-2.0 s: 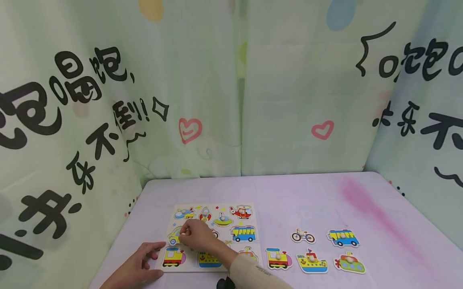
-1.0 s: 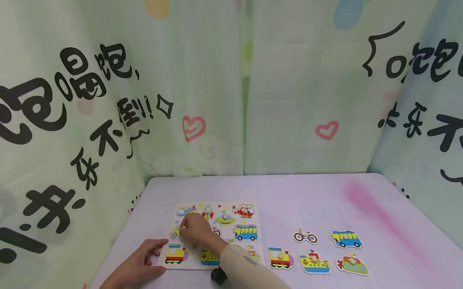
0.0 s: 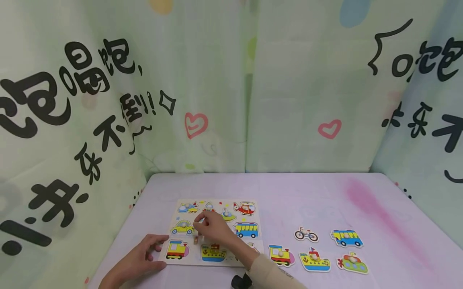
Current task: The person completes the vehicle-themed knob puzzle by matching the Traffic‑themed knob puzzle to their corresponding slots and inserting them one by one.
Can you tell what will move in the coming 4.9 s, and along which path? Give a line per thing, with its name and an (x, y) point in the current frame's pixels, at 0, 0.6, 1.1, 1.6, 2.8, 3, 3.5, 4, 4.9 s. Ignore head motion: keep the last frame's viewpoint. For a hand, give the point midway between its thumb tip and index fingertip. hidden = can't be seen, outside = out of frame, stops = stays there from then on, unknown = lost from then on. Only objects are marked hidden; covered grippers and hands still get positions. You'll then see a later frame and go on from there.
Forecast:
right hand: (201, 222) (235, 226) (264, 222) (284, 207) (308, 223) (308, 224) (307, 228) (305, 231) (306, 227)

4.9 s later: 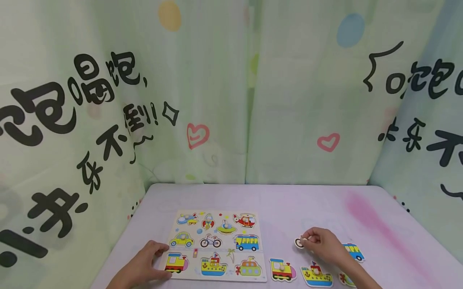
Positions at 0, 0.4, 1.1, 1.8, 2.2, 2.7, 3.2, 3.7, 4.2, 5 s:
bicycle puzzle piece: (305, 242) (297, 238) (274, 238) (259, 242) (250, 243) (239, 242) (226, 241) (214, 240) (210, 240) (209, 241)
right hand: (306, 239) (298, 235) (275, 236) (261, 239) (253, 240) (242, 239) (229, 238) (218, 237) (215, 237) (213, 238)

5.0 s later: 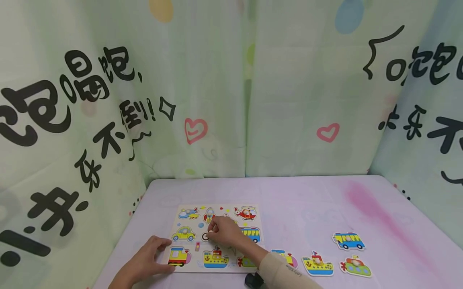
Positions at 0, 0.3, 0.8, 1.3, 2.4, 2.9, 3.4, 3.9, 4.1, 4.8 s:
right hand: (215, 232) (216, 232) (221, 234) (232, 240) (261, 245) (280, 239) (296, 238) (313, 234) (320, 231) (341, 231)

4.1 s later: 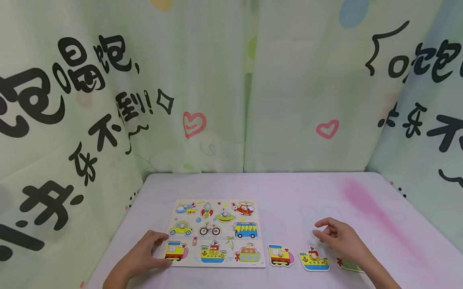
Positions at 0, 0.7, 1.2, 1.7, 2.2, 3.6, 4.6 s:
blue bus puzzle piece: (346, 237) (346, 237) (343, 236) (344, 236) (343, 237) (304, 234) (271, 231)
right hand: (318, 228) (338, 228) (343, 232) (344, 232) (344, 232) (305, 230) (272, 227)

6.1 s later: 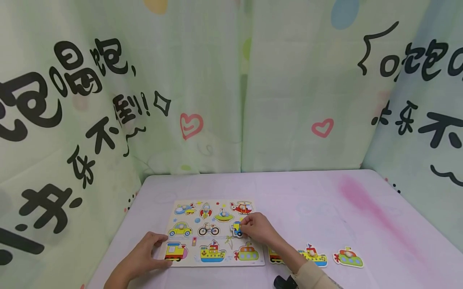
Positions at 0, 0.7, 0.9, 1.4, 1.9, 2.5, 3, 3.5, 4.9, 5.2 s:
red and yellow train puzzle piece: (276, 257) (276, 257) (276, 257) (276, 257) (276, 257) (276, 257) (276, 257) (278, 252) (239, 248) (228, 246)
right hand: (246, 227) (247, 227) (246, 227) (251, 238) (256, 246) (270, 249) (278, 249) (281, 251) (242, 245) (232, 244)

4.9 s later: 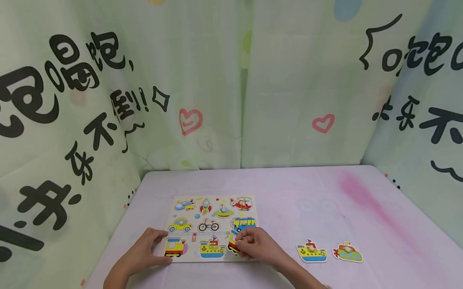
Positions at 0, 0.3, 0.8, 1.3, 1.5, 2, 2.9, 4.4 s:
red and yellow train puzzle piece: (239, 244) (228, 242) (208, 244) (190, 244) (185, 245) (176, 246) stops
right hand: (241, 241) (231, 240) (212, 241) (195, 242) (190, 241) (183, 246) (180, 247) (188, 249)

